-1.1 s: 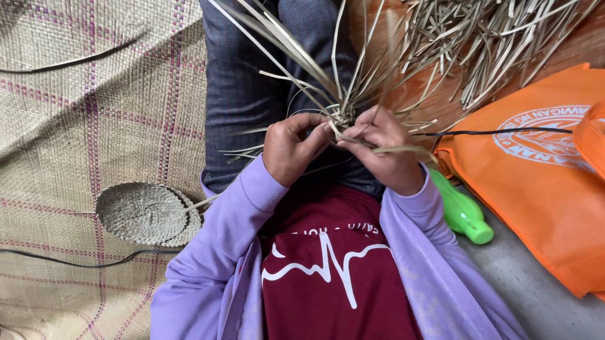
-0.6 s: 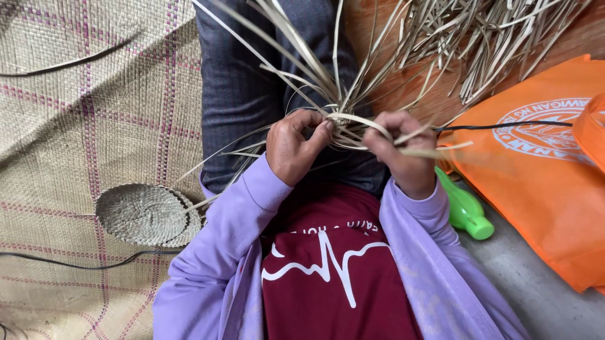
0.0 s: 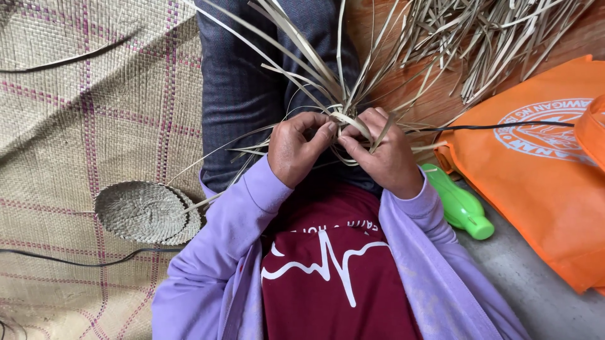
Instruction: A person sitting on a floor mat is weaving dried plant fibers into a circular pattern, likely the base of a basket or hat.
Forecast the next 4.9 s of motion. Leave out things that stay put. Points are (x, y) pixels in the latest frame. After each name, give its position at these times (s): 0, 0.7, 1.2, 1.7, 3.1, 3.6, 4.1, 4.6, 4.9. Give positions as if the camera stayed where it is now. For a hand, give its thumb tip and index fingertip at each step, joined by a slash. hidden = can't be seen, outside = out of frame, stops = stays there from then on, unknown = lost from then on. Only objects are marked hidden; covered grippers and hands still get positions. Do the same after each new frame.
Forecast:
small woven piece with long radiating fiber strands: (342, 120) (341, 120) (343, 121) (342, 120) (333, 114) (333, 115) (322, 115) stops
left hand: (331, 128)/(332, 127) (336, 125)/(330, 127) (334, 128)/(335, 124) (333, 128)/(329, 129) (333, 127)/(337, 120) (328, 123)/(324, 124) (306, 133)/(302, 136) (312, 115)/(308, 113) (320, 122)/(307, 121)
right hand: (342, 138)/(342, 136) (354, 119)/(343, 118) (336, 121)/(343, 118) (348, 162)/(355, 159) (337, 130)/(326, 113) (412, 152)/(426, 113) (333, 126)/(325, 112) stops

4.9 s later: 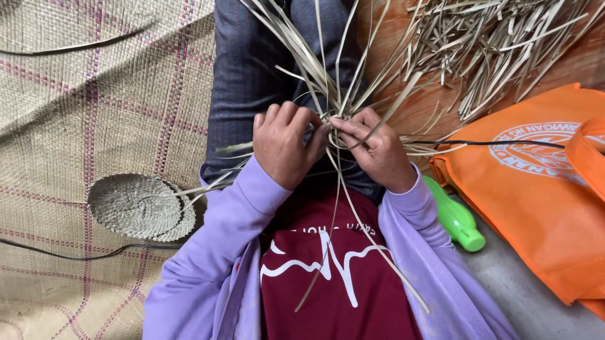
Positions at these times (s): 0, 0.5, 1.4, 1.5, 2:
small woven piece with long radiating fiber strands: (330, 123) (331, 123) (336, 128) stops
left hand: (326, 125)/(313, 124) (328, 131)/(321, 129) (337, 137)/(334, 138) stops
right hand: (341, 133)/(330, 120) (342, 130)/(328, 119) (332, 121)/(324, 108) (334, 128)/(322, 115) (339, 103)/(353, 83)

